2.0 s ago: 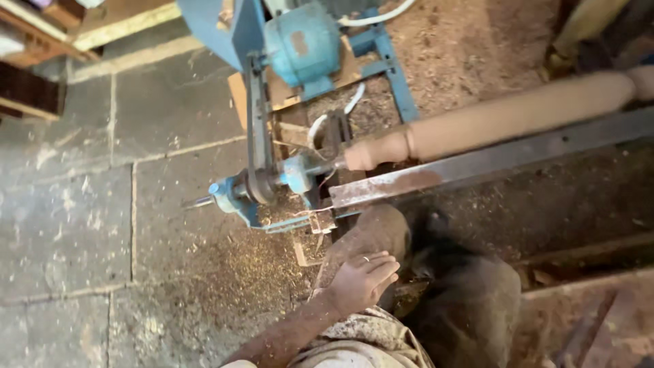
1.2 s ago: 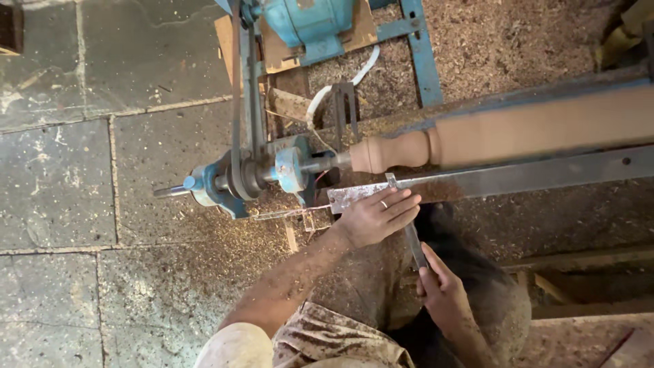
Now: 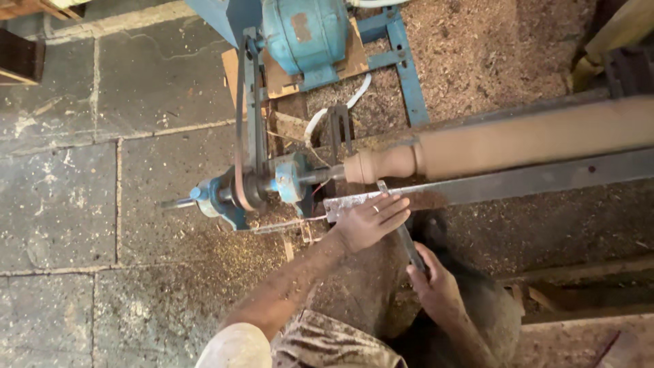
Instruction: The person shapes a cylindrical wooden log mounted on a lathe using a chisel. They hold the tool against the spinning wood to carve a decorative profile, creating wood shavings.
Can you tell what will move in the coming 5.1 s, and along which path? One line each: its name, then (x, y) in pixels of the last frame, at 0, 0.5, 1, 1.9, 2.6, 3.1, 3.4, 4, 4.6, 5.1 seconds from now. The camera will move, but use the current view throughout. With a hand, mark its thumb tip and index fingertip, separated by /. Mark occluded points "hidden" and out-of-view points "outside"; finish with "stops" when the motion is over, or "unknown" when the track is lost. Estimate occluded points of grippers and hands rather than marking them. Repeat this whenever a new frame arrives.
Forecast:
flat steel chisel: (409, 246) (421, 236) (418, 234) (412, 235) (399, 248) (381, 253) (374, 252) (378, 251) (399, 245) (411, 239)
left hand: (388, 223)/(407, 210) (386, 228)/(410, 207) (387, 226)/(406, 205) (383, 228)/(398, 209) (376, 231)/(393, 215) (371, 232)/(387, 217) (371, 231)/(385, 216) (369, 228)/(385, 213) (370, 227)/(391, 207) (370, 226)/(395, 205)
right hand: (411, 270)/(411, 248) (437, 252)/(432, 231) (433, 247)/(429, 229) (424, 250)/(424, 234) (404, 265)/(409, 248) (382, 266)/(392, 252) (373, 266)/(385, 252) (379, 265)/(389, 250) (405, 258)/(409, 240) (419, 250)/(421, 231)

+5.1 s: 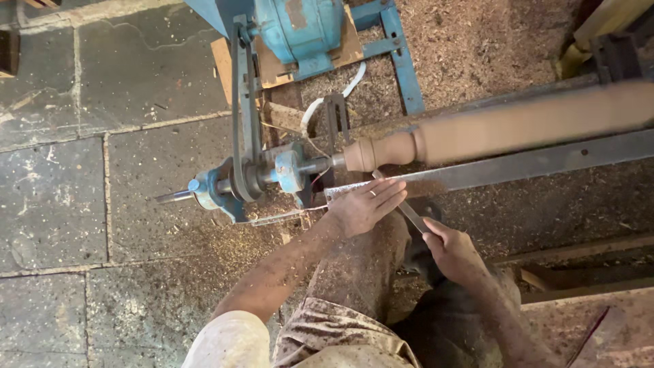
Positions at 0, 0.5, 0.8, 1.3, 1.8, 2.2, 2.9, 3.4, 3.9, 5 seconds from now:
flat steel chisel: (419, 224) (399, 234) (388, 239) (407, 239) (416, 225) (415, 225) (375, 254) (364, 246) stops
left hand: (379, 213)/(403, 190) (389, 213)/(393, 198) (387, 215)/(389, 201) (389, 223)/(402, 202) (389, 218)/(400, 193) (389, 217)/(400, 194) (379, 221)/(387, 206) (370, 219)/(378, 208) (372, 217)/(379, 205) (369, 219)/(382, 202)
right hand: (427, 234)/(427, 217) (402, 248)/(408, 231) (388, 253)/(395, 236) (408, 254)/(402, 253) (421, 236)/(413, 231) (418, 236)/(413, 230) (373, 252)/(368, 250) (355, 248)/(375, 226) (353, 247)/(373, 226) (358, 243)/(373, 221)

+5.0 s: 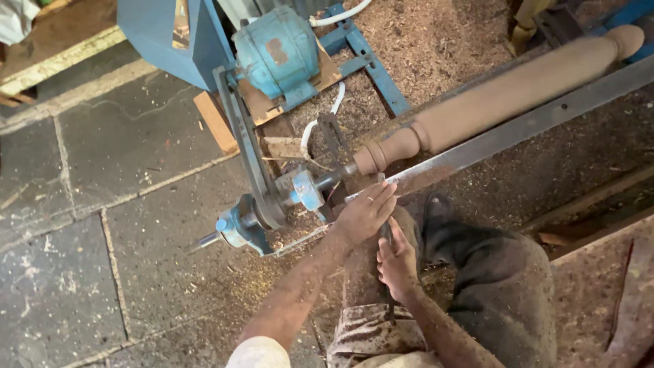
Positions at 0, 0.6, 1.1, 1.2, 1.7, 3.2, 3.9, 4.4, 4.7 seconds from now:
flat steel chisel: (386, 240) (402, 235) (415, 231) (415, 231) (424, 223) (434, 203) (424, 211) (415, 221) (408, 229)
left hand: (384, 216)/(392, 196) (387, 216)/(397, 193) (388, 214)/(400, 190) (388, 214)/(400, 189) (389, 214)/(404, 187) (397, 211)/(415, 180) (404, 211)/(408, 188) (405, 208)/(403, 189) (403, 207)/(400, 192)
right hand: (380, 241)/(387, 218) (397, 240)/(399, 216) (412, 238)/(409, 213) (413, 237)/(409, 213) (423, 231)/(415, 208) (438, 210)/(425, 192) (428, 217)/(420, 198) (414, 228)/(411, 206) (403, 235)/(404, 212)

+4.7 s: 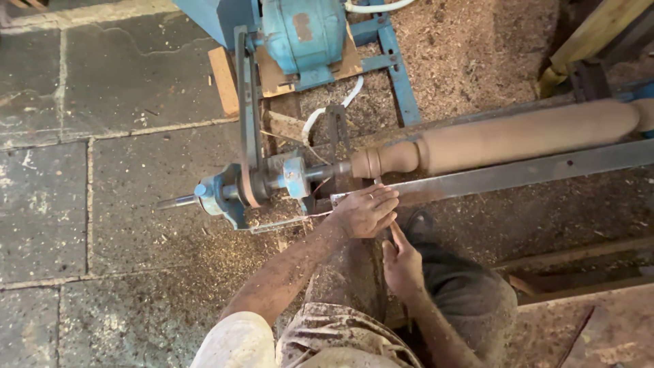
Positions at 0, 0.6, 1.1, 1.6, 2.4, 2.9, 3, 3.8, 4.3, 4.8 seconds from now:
flat steel chisel: (392, 239) (379, 250) (369, 243) (368, 241) (368, 239) (368, 243) (368, 243) (364, 241) (365, 240) (377, 244)
left hand: (394, 217)/(395, 201) (378, 215)/(390, 201) (371, 220)/(385, 206) stops
right hand: (386, 243)/(393, 221) (367, 244)/(374, 237) (366, 250)/(375, 232) (362, 249)/(376, 231) (360, 248)/(375, 227) (363, 248)/(373, 229) (363, 247)/(374, 227) (358, 247)/(372, 227) (359, 246)/(370, 227) (374, 248)/(378, 228)

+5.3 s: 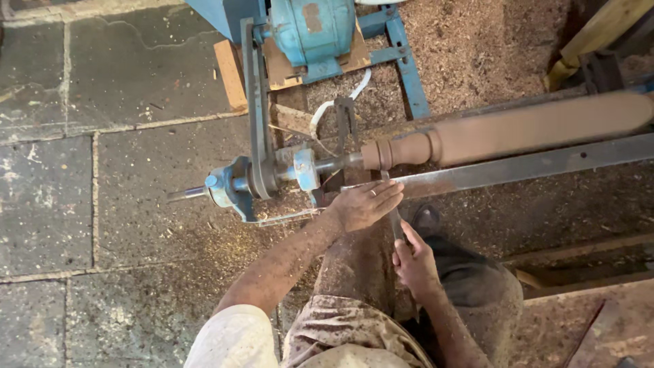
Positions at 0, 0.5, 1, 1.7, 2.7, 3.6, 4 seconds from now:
flat steel chisel: (400, 235) (413, 232) (425, 226) (424, 219) (414, 224) (425, 242) (423, 225)
left hand: (382, 210)/(400, 193) (383, 214)/(407, 194) (384, 211)/(411, 194) (391, 210)/(417, 190) (395, 216)/(409, 195) (400, 224)/(418, 198) (400, 218)/(414, 192)
right hand: (396, 244)/(397, 223) (413, 242)/(408, 222) (426, 235)/(421, 215) (427, 227)/(418, 208) (415, 235)/(412, 215) (422, 232)/(412, 236) (421, 225)/(411, 229)

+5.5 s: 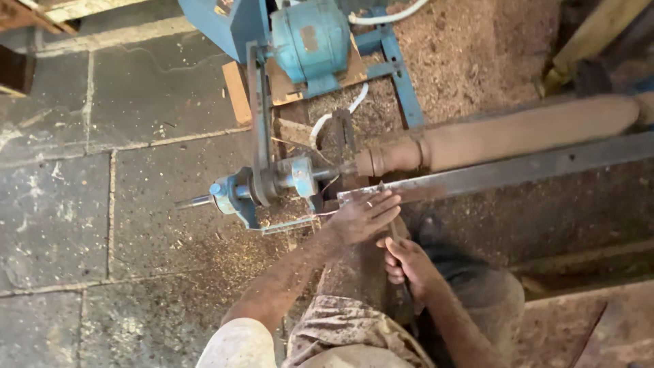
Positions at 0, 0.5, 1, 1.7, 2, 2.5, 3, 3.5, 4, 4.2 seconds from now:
flat steel chisel: (398, 249) (371, 248) (368, 245) (370, 242) (369, 243) (375, 248) outside (543, 355) stops
left hand: (385, 226)/(398, 207) (374, 223)/(379, 208) (368, 223)/(380, 206) (369, 222)/(381, 204) (370, 222)/(380, 204) (372, 224)/(385, 205) (471, 274)/(477, 239) (388, 277)/(390, 259) (380, 271)/(378, 258) (383, 245)/(375, 221)
right hand: (390, 241)/(383, 249) (367, 253)/(376, 231) (366, 252)/(376, 230) (366, 249)/(376, 227) (365, 251)/(376, 229) (373, 253)/(380, 231) (568, 356)/(570, 344) outside (478, 340)/(484, 335) (485, 325)/(491, 324)

